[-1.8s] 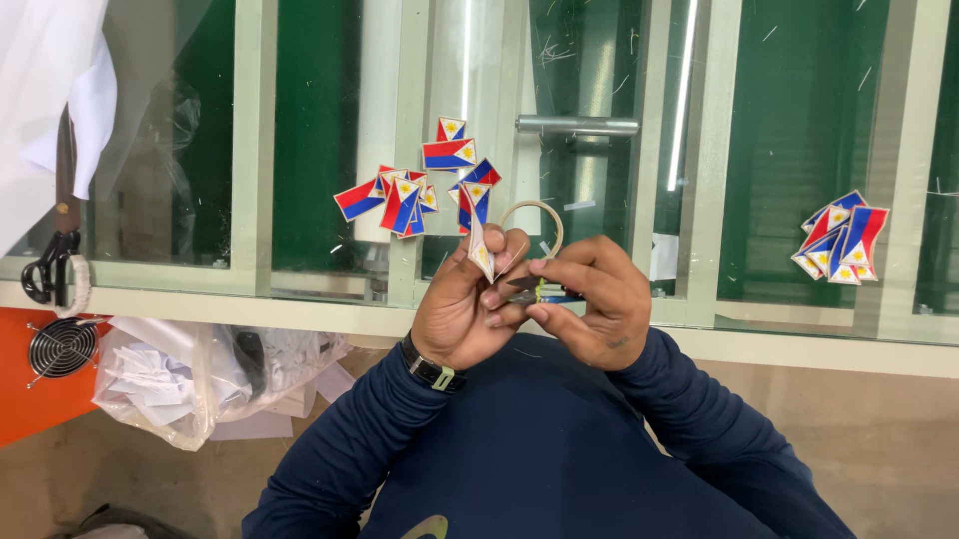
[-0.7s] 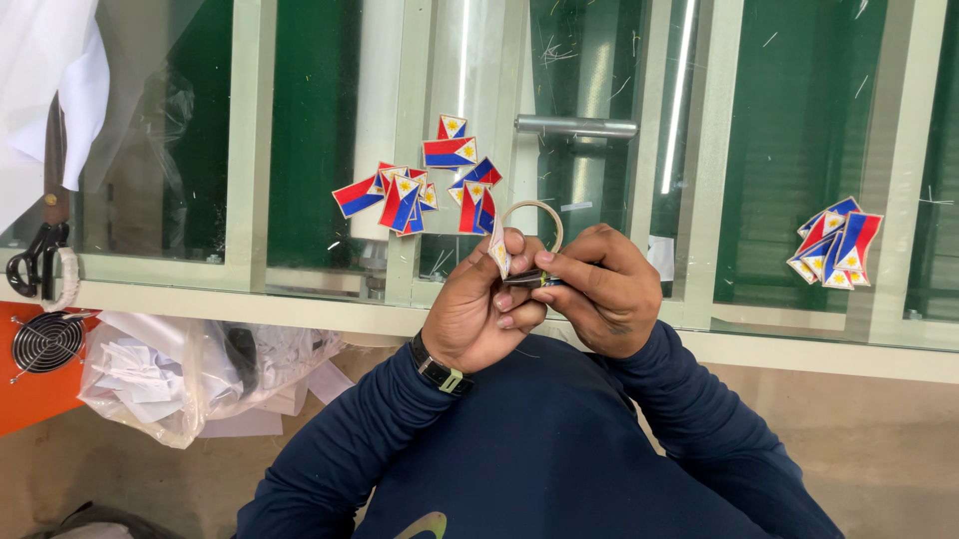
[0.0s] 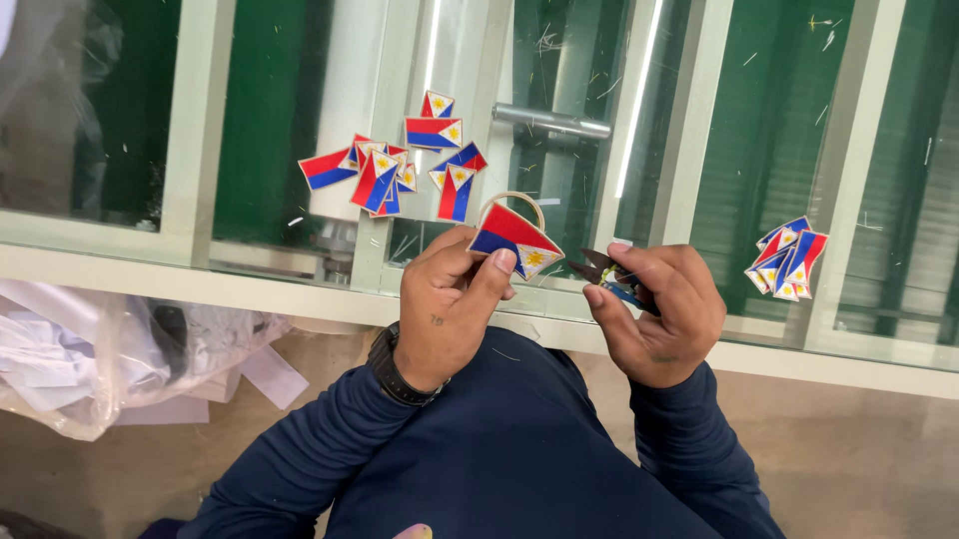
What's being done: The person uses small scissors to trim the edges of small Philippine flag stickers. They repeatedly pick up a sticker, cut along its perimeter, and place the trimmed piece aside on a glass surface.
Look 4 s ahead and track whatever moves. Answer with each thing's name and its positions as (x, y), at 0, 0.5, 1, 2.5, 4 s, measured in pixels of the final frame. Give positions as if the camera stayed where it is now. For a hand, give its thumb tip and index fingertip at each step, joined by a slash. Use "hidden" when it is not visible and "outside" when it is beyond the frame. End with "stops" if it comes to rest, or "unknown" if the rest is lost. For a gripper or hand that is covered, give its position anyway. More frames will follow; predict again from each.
Philippine flag patch: (517, 241) (520, 253) (537, 262) (539, 234) (537, 239)
small black thread snips: (616, 279) (600, 286) (610, 298) (607, 281) (614, 282)
left hand: (507, 260)/(516, 255) (513, 271)/(528, 255) (526, 283)/(539, 264) (526, 254)/(542, 239) (523, 256)/(539, 238)

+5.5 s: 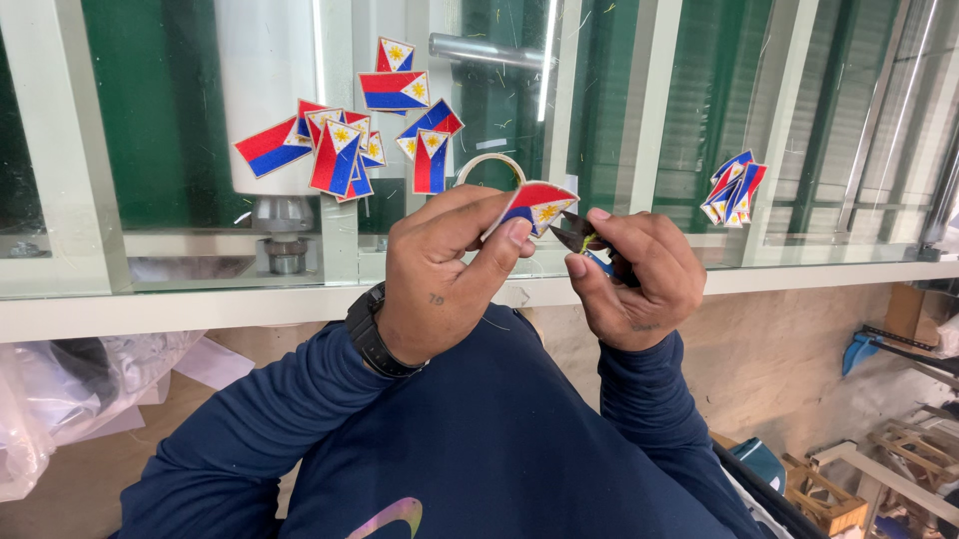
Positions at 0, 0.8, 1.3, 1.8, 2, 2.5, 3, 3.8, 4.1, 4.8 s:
small black thread snips: (590, 244) (589, 241) (599, 243) (606, 239) (597, 238) (600, 249) (604, 241) (604, 236) (605, 232) (587, 240)
left hand: (518, 226)/(532, 200) (518, 224)/(535, 209) (516, 218)/(537, 218) (518, 225)/(538, 217) (514, 227)/(537, 218) (515, 229)/(538, 223) (521, 233)/(542, 213) (518, 237)/(538, 217) (525, 233)/(547, 217) (515, 221)/(538, 207)
right hand: (568, 249)/(601, 212) (571, 251)/(599, 211) (584, 242)/(608, 219) (579, 239)/(618, 209) (578, 239)/(608, 213) (580, 249)/(610, 224) (580, 242)/(615, 211) (577, 234)/(618, 207) (579, 229)/(618, 202) (562, 239)/(600, 210)

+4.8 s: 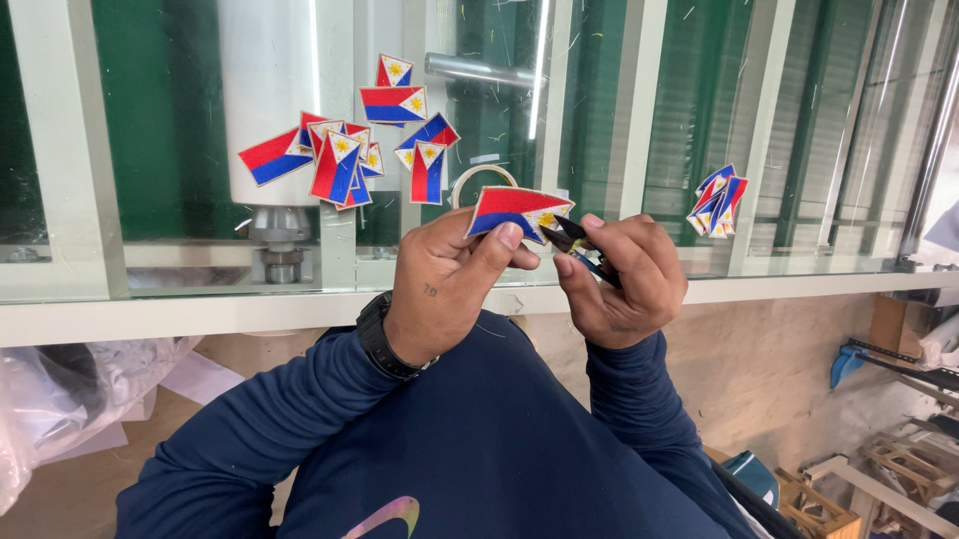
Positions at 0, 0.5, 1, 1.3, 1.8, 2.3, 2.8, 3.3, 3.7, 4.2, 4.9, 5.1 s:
Philippine flag patch: (520, 213) (519, 208) (522, 213) (523, 216) (521, 215) (528, 220) (529, 232) (536, 236) (533, 232) (530, 236) (504, 252) (492, 247)
small black thread snips: (580, 249) (573, 247) (575, 246) (582, 244) (576, 248) (593, 240) (572, 248) (572, 249) (571, 246) (593, 252) (558, 240) (543, 233)
left hand: (511, 230)/(533, 217) (512, 222)/(526, 238) (516, 225)/(526, 233) (518, 229)/(527, 230) (512, 229)/(530, 242) (515, 231)/(527, 254) (517, 227)/(500, 265) (523, 230)/(504, 270) (522, 223)/(522, 258) (516, 238)/(510, 257) (480, 235)/(507, 217) (479, 219)/(481, 219)
right hand: (556, 248)/(592, 220) (551, 255)/(580, 220) (552, 248)/(584, 216) (556, 241)/(589, 213) (552, 247)/(588, 220) (578, 246)/(604, 212) (562, 267)/(575, 223) (561, 260)/(574, 228) (556, 259)/(572, 224) (570, 260)/(589, 224) (526, 246)/(523, 247) (513, 241)/(517, 248)

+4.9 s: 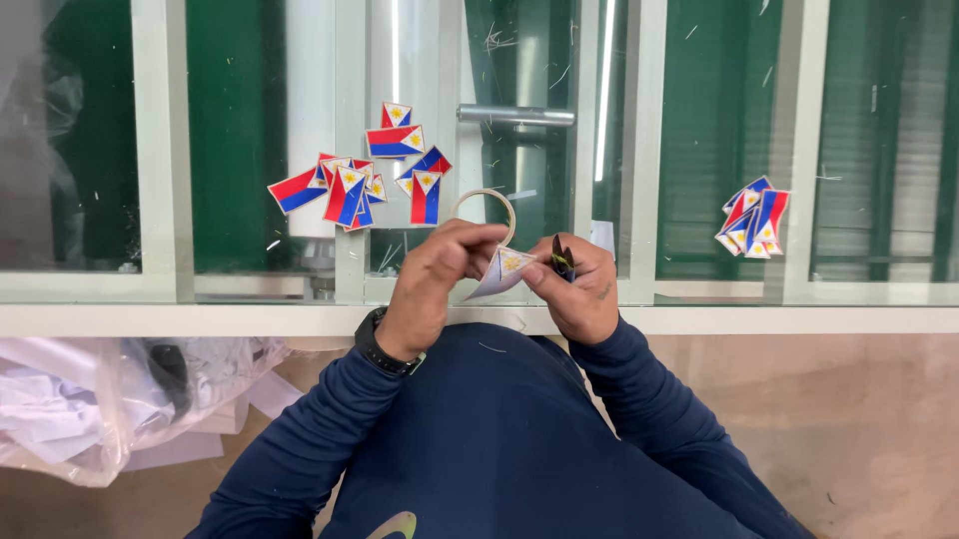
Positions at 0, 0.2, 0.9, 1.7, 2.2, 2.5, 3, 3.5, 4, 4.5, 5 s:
Philippine flag patch: (502, 271) (497, 269) (490, 245) (486, 255) (493, 258) (495, 257) (502, 256) (507, 251) (586, 480) (488, 388) (410, 315)
small black thread snips: (562, 260) (550, 255) (541, 244) (522, 260) (528, 264) (530, 262) (536, 258) (576, 229) (613, 215) (542, 245) (519, 232)
left hand: (467, 252)/(499, 236) (479, 241)/(485, 243) (486, 252)/(484, 229) (488, 265)/(487, 244) (495, 267)/(494, 250) (495, 266)/(494, 249) (505, 265)/(504, 248) (500, 256)/(499, 237) (527, 486)/(543, 483) (570, 528)/(547, 531) (405, 324)/(405, 293)
right hand: (529, 267)/(528, 268) (519, 263)/(525, 270) (549, 251)/(532, 235) (521, 273)/(517, 245) (525, 278)/(522, 246) (525, 275)/(522, 243) (530, 273)/(529, 244) (602, 218)/(567, 211) (637, 201)/(604, 209) (523, 242)/(523, 237) (498, 240)/(502, 226)

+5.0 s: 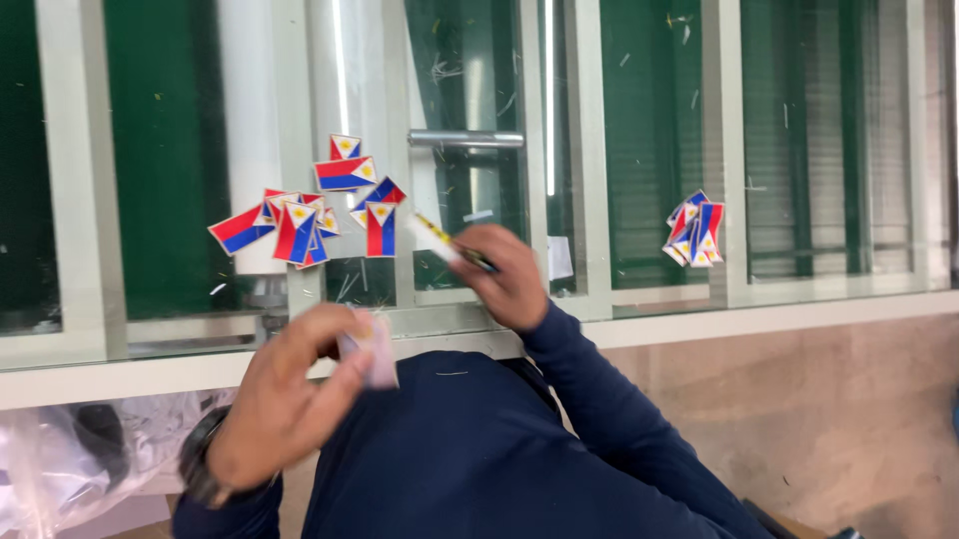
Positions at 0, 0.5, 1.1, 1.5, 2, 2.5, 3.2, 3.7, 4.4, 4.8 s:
Philippine flag patch: (369, 350) (361, 299) (399, 294) (393, 302) (396, 293) (398, 301) (404, 304) (405, 304) (391, 290) (379, 291)
small black thread snips: (474, 256) (506, 277) (478, 289) (478, 288) (478, 264) (450, 284) (452, 284) (452, 285) (476, 264) (535, 250)
thin white tape roll: (441, 243) (465, 238) (446, 252) (441, 257) (440, 265) (436, 260) (438, 260) (441, 256) (417, 279) (433, 267)
left hand: (363, 360)/(362, 328) (406, 298)/(383, 256) (434, 286)/(412, 241) (423, 291)/(411, 273) (418, 287)/(413, 278) (422, 294)/(420, 283) (427, 294)/(425, 283) (428, 294)/(426, 285) (425, 287)/(428, 276) (413, 288)/(414, 277)
right hand: (454, 265)/(457, 251) (484, 274)/(485, 265) (460, 293)/(461, 278) (461, 293)/(460, 278) (476, 283)/(465, 245) (460, 299)/(458, 278) (459, 300)/(461, 281) (458, 301)/(464, 283) (454, 283)/(451, 273) (514, 260)/(532, 225)

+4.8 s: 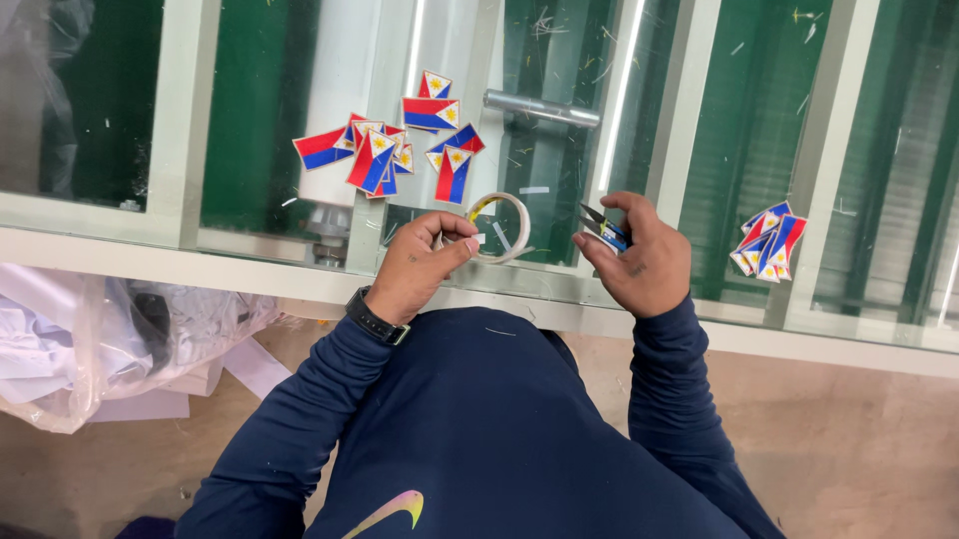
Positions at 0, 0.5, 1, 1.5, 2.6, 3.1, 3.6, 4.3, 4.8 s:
Philippine flag patch: (439, 241) (472, 260) (467, 287) (481, 276) (495, 263) (494, 260) (503, 267) (491, 268) (404, 260)
small black thread snips: (605, 231) (544, 242) (537, 273) (540, 258) (533, 246) (557, 239) (546, 249) (525, 233) (512, 273)
thin white tape roll: (498, 228) (482, 243) stops
left hand: (473, 244)/(475, 234) (501, 267)/(507, 255) (470, 299)/(464, 236) (488, 285)/(489, 236) (494, 257)/(498, 249) (483, 250)/(489, 242) (491, 256)/(500, 238) (489, 246)/(490, 242) (400, 245)/(401, 213)
right hand: (581, 236)/(608, 204) (520, 253)/(524, 253) (513, 282)/(513, 277) (512, 269)/(516, 265) (508, 253)/(507, 252) (527, 249)/(521, 229) (507, 246)/(515, 248) (500, 238)/(498, 243) (520, 285)/(499, 258)

